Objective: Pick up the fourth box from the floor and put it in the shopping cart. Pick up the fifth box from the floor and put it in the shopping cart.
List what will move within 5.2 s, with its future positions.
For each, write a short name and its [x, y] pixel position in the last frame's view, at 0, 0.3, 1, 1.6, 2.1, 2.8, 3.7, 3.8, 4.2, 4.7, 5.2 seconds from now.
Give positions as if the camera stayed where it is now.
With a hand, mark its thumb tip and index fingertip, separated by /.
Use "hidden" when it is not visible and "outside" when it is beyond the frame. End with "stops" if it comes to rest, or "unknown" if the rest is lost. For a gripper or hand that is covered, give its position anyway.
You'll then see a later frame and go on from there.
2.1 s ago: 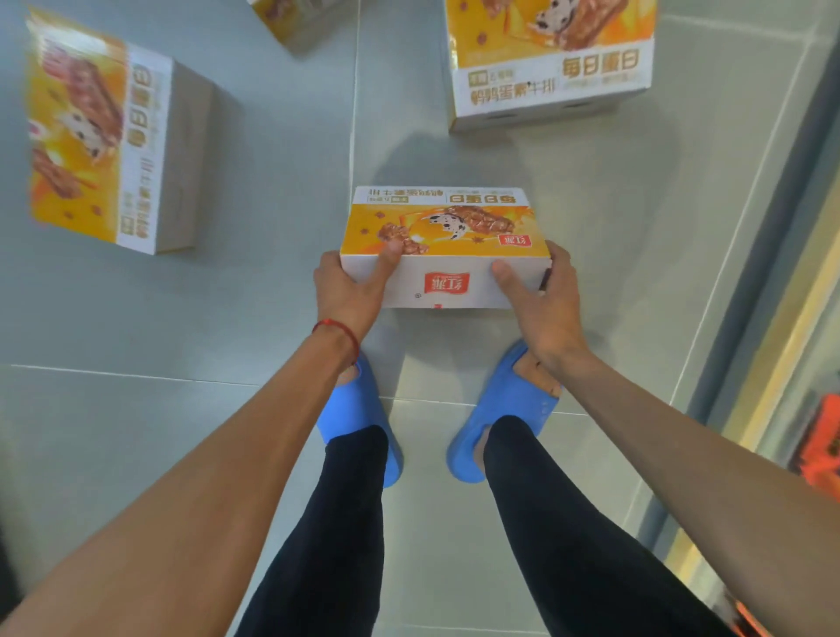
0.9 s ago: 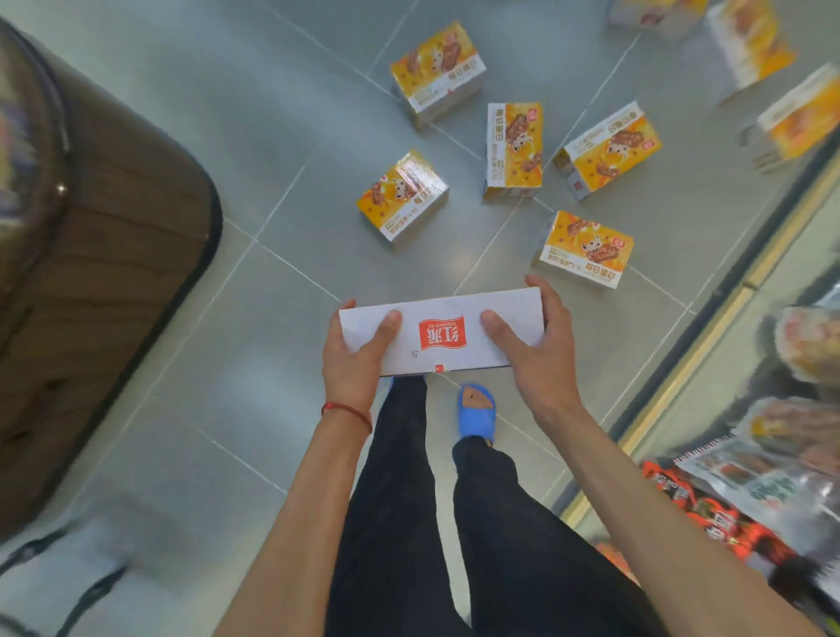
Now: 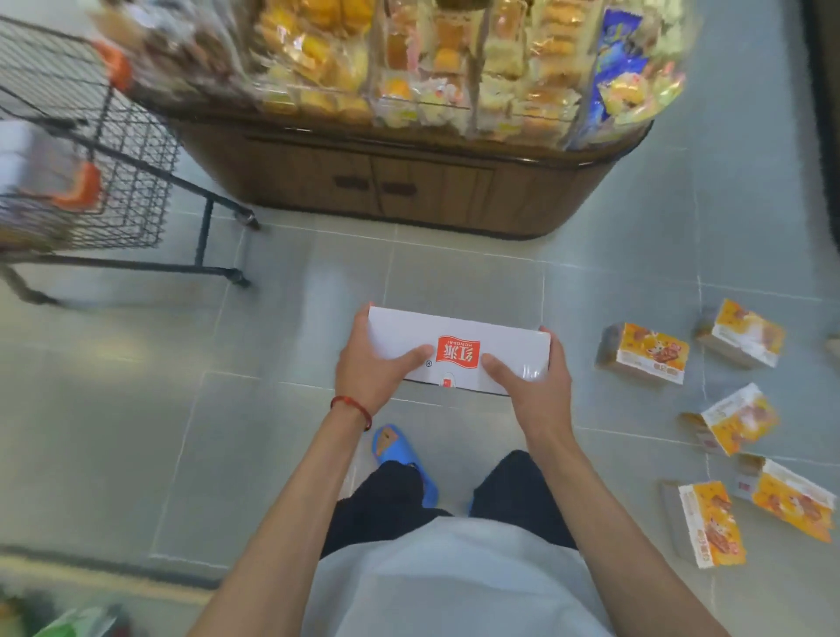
yellow and white snack box: [458, 351] [310, 292] outside outside outside outside [5, 111] [5, 111] [5, 111] [5, 111] hidden
left hand: [430, 347]/[382, 307] [269, 295]/[229, 281] outside outside outside outside outside outside outside [18, 221]/[38, 215] [280, 283]/[297, 284]
right hand: [483, 356]/[530, 328] [328, 292]/[368, 257] outside outside outside outside/[31, 77] outside outside outside [36, 289]/[47, 283] [270, 378]/[281, 375]

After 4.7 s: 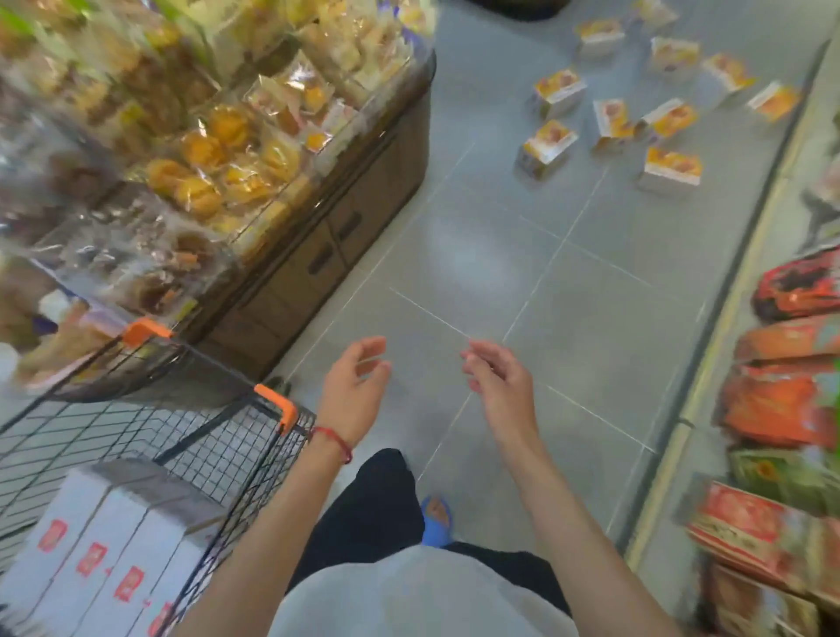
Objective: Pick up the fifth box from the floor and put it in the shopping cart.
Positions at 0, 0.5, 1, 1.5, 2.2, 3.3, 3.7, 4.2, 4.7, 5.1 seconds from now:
yellow and white snack box: [549, 147] [549, 147] [549, 147] [549, 147] [549, 147] [546, 146] [550, 145] [570, 88] [596, 14] outside
left hand: [383, 365]/[387, 344] [533, 187]/[545, 170] [638, 50]/[646, 39] outside outside [523, 132]/[524, 151] [530, 133]/[524, 147] [554, 77]/[539, 87] [594, 9]/[571, 15] outside/[603, 11]
right hand: [466, 359]/[465, 347] [612, 206]/[615, 195] [701, 75]/[701, 70] outside outside [548, 114]/[553, 126] [548, 113]/[556, 121] [577, 56]/[580, 59] outside outside

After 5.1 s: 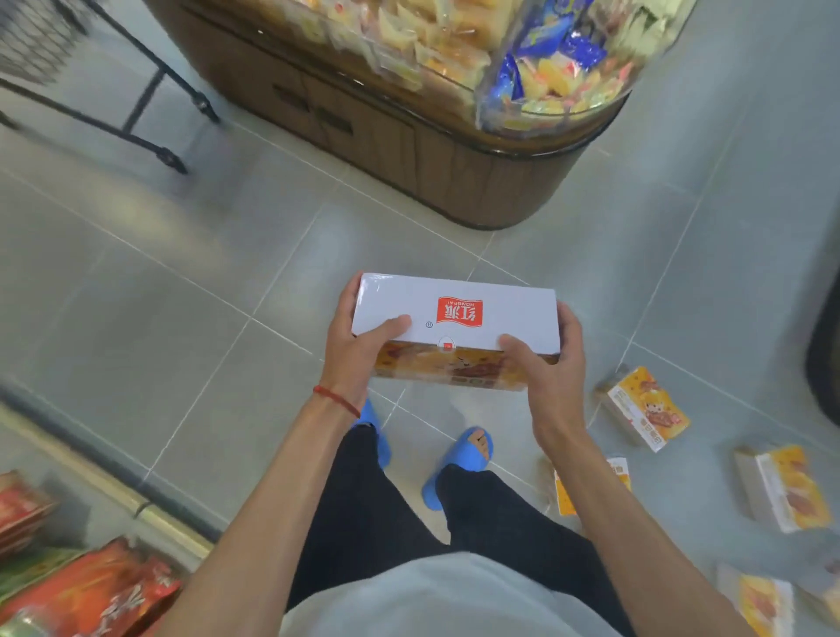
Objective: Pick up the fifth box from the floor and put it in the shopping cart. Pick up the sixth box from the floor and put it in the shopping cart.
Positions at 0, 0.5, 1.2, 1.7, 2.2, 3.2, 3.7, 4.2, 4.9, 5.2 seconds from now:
yellow and white snack box: [455, 328] [169, 242] outside outside outside outside outside outside outside outside
left hand: [408, 320]/[376, 275] [100, 247]/[75, 214] outside outside outside outside outside outside outside outside
right hand: [502, 338]/[542, 302] [211, 235]/[254, 191] outside outside outside outside outside outside outside outside

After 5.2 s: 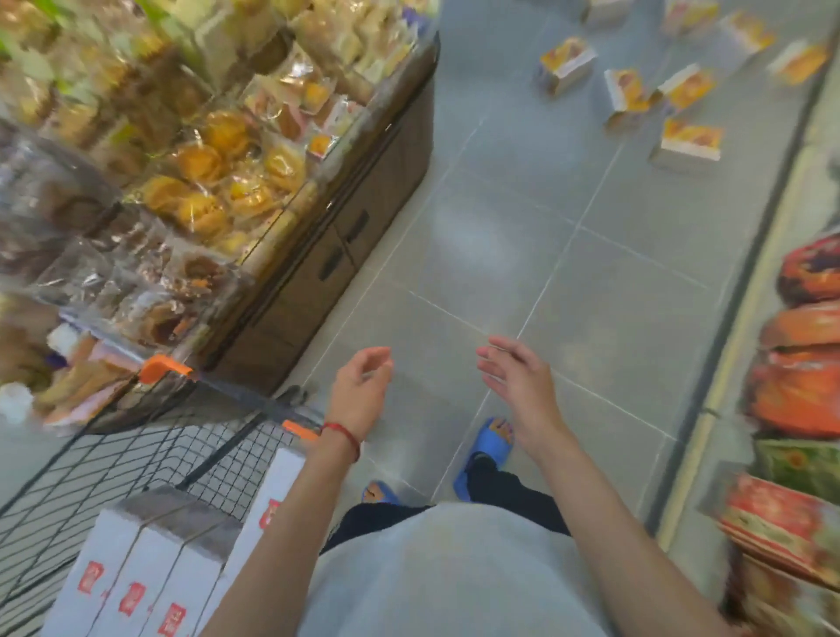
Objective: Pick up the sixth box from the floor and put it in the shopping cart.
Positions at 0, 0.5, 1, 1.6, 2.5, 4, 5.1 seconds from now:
yellow and white snack box: [689, 142] [689, 142] [689, 142] [689, 142] [689, 142] [730, 88] outside
left hand: [388, 367]/[393, 356] [595, 209]/[609, 194] [721, 22]/[739, 6] outside outside [712, 68]/[708, 74] outside
right hand: [485, 355]/[485, 344] [685, 232]/[687, 221] [805, 55]/[801, 57] outside outside [761, 62]/[756, 80] outside

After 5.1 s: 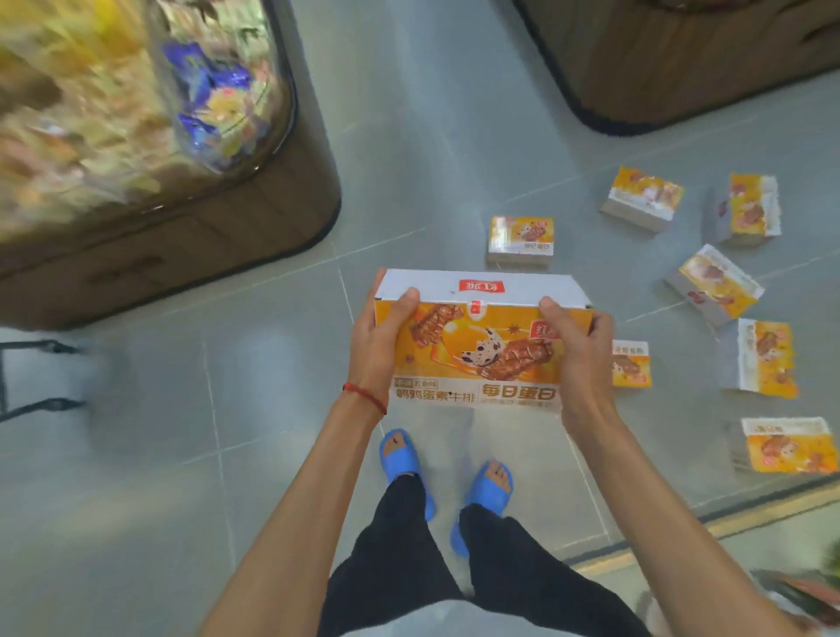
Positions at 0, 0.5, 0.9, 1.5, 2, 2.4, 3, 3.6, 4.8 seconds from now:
yellow and white snack box: [480, 339] [144, 371] outside outside outside outside outside outside outside
left hand: [416, 293]/[401, 278] [37, 368]/[27, 344] outside outside outside outside outside outside outside
right hand: [541, 299]/[562, 308] [187, 304]/[229, 308] outside outside outside outside outside outside outside

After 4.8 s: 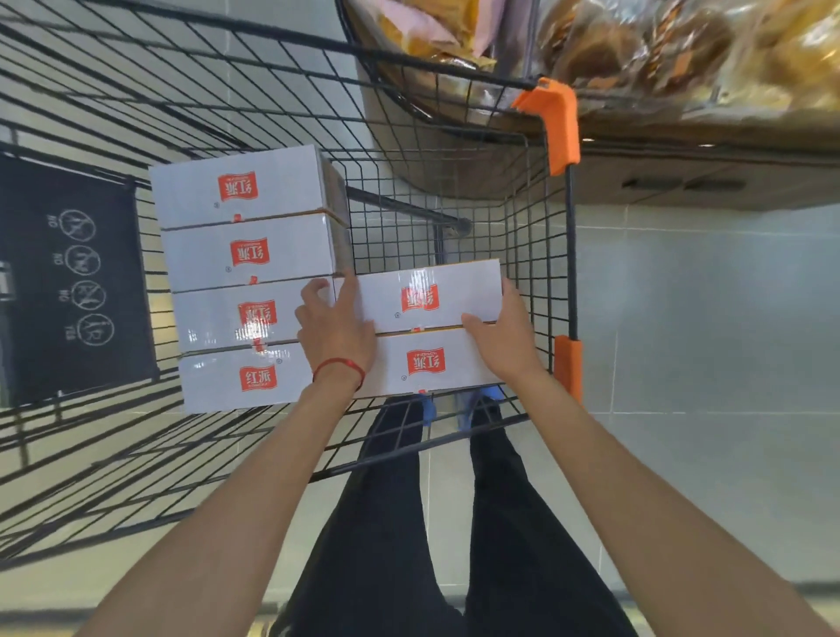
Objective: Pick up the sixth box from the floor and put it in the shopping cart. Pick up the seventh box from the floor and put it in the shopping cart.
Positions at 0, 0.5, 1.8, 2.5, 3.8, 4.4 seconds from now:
yellow and white snack box: [419, 297] [470, 318] hidden hidden hidden hidden
left hand: [369, 315]/[350, 277] [509, 348]/[520, 321] outside outside outside outside
right hand: [464, 311]/[488, 278] [651, 415]/[658, 395] outside outside outside outside

